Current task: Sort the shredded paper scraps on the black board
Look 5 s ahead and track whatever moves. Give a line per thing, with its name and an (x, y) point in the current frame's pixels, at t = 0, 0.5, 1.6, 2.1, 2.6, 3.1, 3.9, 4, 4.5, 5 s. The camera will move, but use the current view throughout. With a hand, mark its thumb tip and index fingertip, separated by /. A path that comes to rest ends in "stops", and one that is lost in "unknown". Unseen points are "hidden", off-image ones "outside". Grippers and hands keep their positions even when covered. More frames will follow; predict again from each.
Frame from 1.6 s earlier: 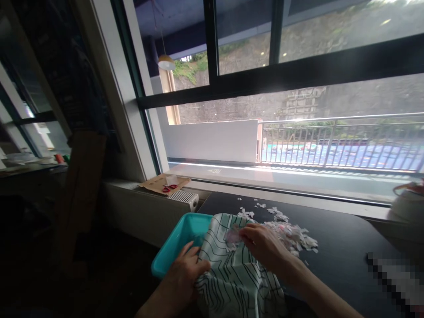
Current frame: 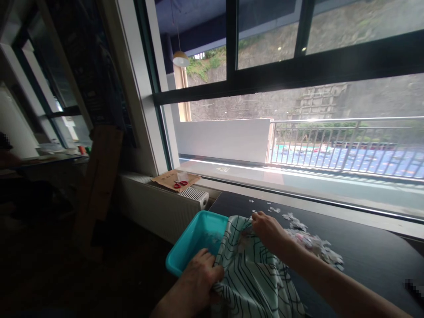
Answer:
teal plastic bin: (199, 244) (199, 246) (197, 273) outside outside outside outside outside outside outside
bin lined with striped cloth: (255, 269) (252, 275) (267, 313) outside outside outside outside outside outside outside
pink transparent protractor: hidden hidden (260, 262) (303, 293) outside (380, 312) (364, 304) (368, 311) (376, 306) outside
left hand: (218, 294)/(217, 285) (213, 300)/(228, 269) outside outside outside outside outside outside outside outside
right hand: (260, 230)/(253, 232) (252, 244)/(248, 251) (280, 267)/(277, 278) outside outside outside outside outside outside outside

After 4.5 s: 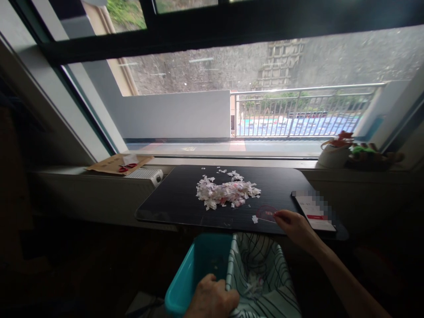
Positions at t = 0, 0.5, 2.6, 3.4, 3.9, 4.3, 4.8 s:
teal plastic bin: (203, 269) (207, 268) (197, 270) (218, 261) (218, 262) (217, 262) (213, 262)
bin lined with striped cloth: (260, 276) (265, 277) (253, 271) (272, 271) (272, 271) (272, 270) (268, 269)
pink transparent protractor: (268, 213) (275, 221) (257, 205) (252, 214) (248, 224) (246, 221) (244, 204)
left hand: (231, 310)/(228, 312) outside/(234, 311) (231, 302)/(223, 307) (243, 303)/(242, 300) (246, 306)/(242, 299) (247, 310)/(242, 300) (240, 301)/(239, 299)
right hand: (276, 217)/(273, 219) (284, 223)/(281, 227) (264, 206)/(263, 207) (259, 219)/(257, 220) (256, 226)/(254, 228) (253, 223)/(252, 226) (251, 207)/(249, 210)

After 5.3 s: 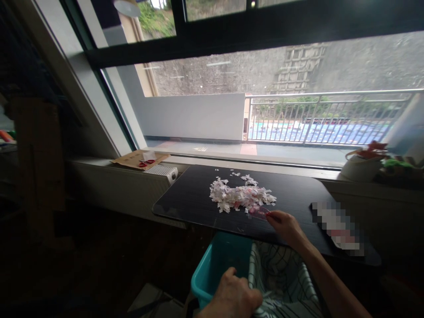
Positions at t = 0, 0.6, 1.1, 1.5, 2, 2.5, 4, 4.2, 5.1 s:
teal plastic bin: (224, 267) (228, 266) (229, 267) (231, 266) (230, 267) (229, 267) (186, 264) (184, 263) (194, 260)
bin lined with striped cloth: (282, 283) (286, 283) (287, 283) (291, 285) (289, 286) (288, 285) (244, 276) (241, 275) (251, 276)
pink transparent protractor: (260, 212) (255, 217) (256, 216) (253, 220) (258, 226) (254, 227) (252, 209) (247, 211) (249, 232)
left hand: (251, 312)/(250, 307) (256, 316)/(254, 307) (257, 317)/(256, 312) outside/(257, 311) outside/(257, 311) outside/(255, 309) (206, 316)/(207, 311) (207, 308)/(206, 304) (225, 311)/(219, 301)
right hand: (267, 217)/(264, 219) (263, 221)/(261, 222) (262, 222)/(259, 223) (259, 225)/(257, 227) (267, 230)/(265, 233) (262, 228)/(259, 232) (258, 213)/(255, 215) (255, 214)/(253, 218) (259, 233)/(256, 238)

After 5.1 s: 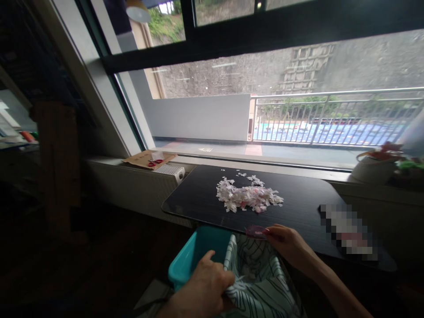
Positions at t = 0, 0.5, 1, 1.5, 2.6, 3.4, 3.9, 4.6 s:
teal plastic bin: (202, 256) (227, 265) (225, 262) (223, 261) (222, 261) (224, 263) (218, 263) (218, 264)
bin lined with striped cloth: (258, 275) (287, 281) (283, 277) (281, 277) (280, 279) (284, 281) (278, 279) (279, 282)
pink transparent protractor: (256, 231) (284, 209) (272, 205) (269, 207) (270, 211) (268, 215) (270, 221) (272, 229)
left hand: (233, 307)/(227, 297) (252, 300)/(252, 305) (252, 293)/(249, 299) (251, 290)/(248, 297) (250, 296)/(246, 299) (254, 297)/(249, 298) (252, 304)/(243, 298) (254, 312)/(246, 298)
right hand: (266, 232)/(263, 237) (294, 213)/(290, 211) (282, 209)/(277, 209) (278, 210)/(273, 212) (279, 214)/(274, 216) (278, 219)/(273, 220) (281, 223)/(277, 227) (285, 233)/(280, 236)

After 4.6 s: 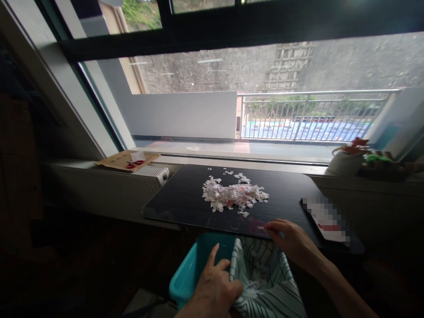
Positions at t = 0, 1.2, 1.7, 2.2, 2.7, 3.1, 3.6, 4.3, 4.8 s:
teal plastic bin: (204, 269) (230, 265) (227, 264) (226, 266) (227, 266) (227, 265) (227, 266) (199, 265) (199, 265)
bin lined with striped cloth: (265, 279) (288, 282) (286, 281) (285, 280) (286, 281) (286, 280) (286, 280) (258, 276) (259, 276)
pink transparent protractor: (258, 227) (246, 222) (249, 227) (261, 213) (255, 217) (251, 218) (254, 227) (258, 209) (251, 212)
left hand: (241, 314)/(233, 300) (263, 301)/(254, 303) (263, 308)/(252, 303) (261, 304)/(253, 301) (261, 305)/(254, 304) (263, 308)/(255, 303) (263, 307)/(254, 303) (237, 311)/(227, 299) (236, 312)/(227, 299)
right hand: (271, 230)/(265, 233) (256, 222)/(251, 225) (259, 228)/(254, 231) (271, 216)/(266, 217) (265, 221)/(261, 222) (261, 220)/(257, 224) (264, 225)/(260, 228) (267, 212)/(264, 215) (262, 213)/(257, 215)

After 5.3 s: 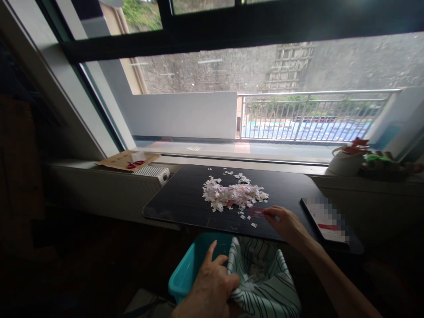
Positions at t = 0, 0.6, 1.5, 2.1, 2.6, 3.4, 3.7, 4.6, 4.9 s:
teal plastic bin: (201, 266) (206, 264) (204, 265) (196, 266) (200, 266) (223, 265) (225, 266) stops
bin lined with striped cloth: (262, 276) (266, 277) (264, 278) (257, 275) (259, 275) (282, 279) (285, 280) stops
pink transparent protractor: (256, 212) (259, 223) (264, 222) (251, 211) (250, 209) (248, 209) (251, 212) (248, 212) (250, 216)
left hand: (243, 309)/(231, 299) (248, 308)/(235, 297) (248, 306)/(234, 296) (239, 304)/(227, 296) (239, 308)/(230, 297) (258, 304)/(252, 303) (261, 305)/(254, 303) (265, 313)/(254, 303) (264, 309)/(255, 303)
right hand: (266, 215)/(261, 216) (268, 223)/(264, 225) (274, 226)/(270, 229) (261, 213)/(257, 214) stops

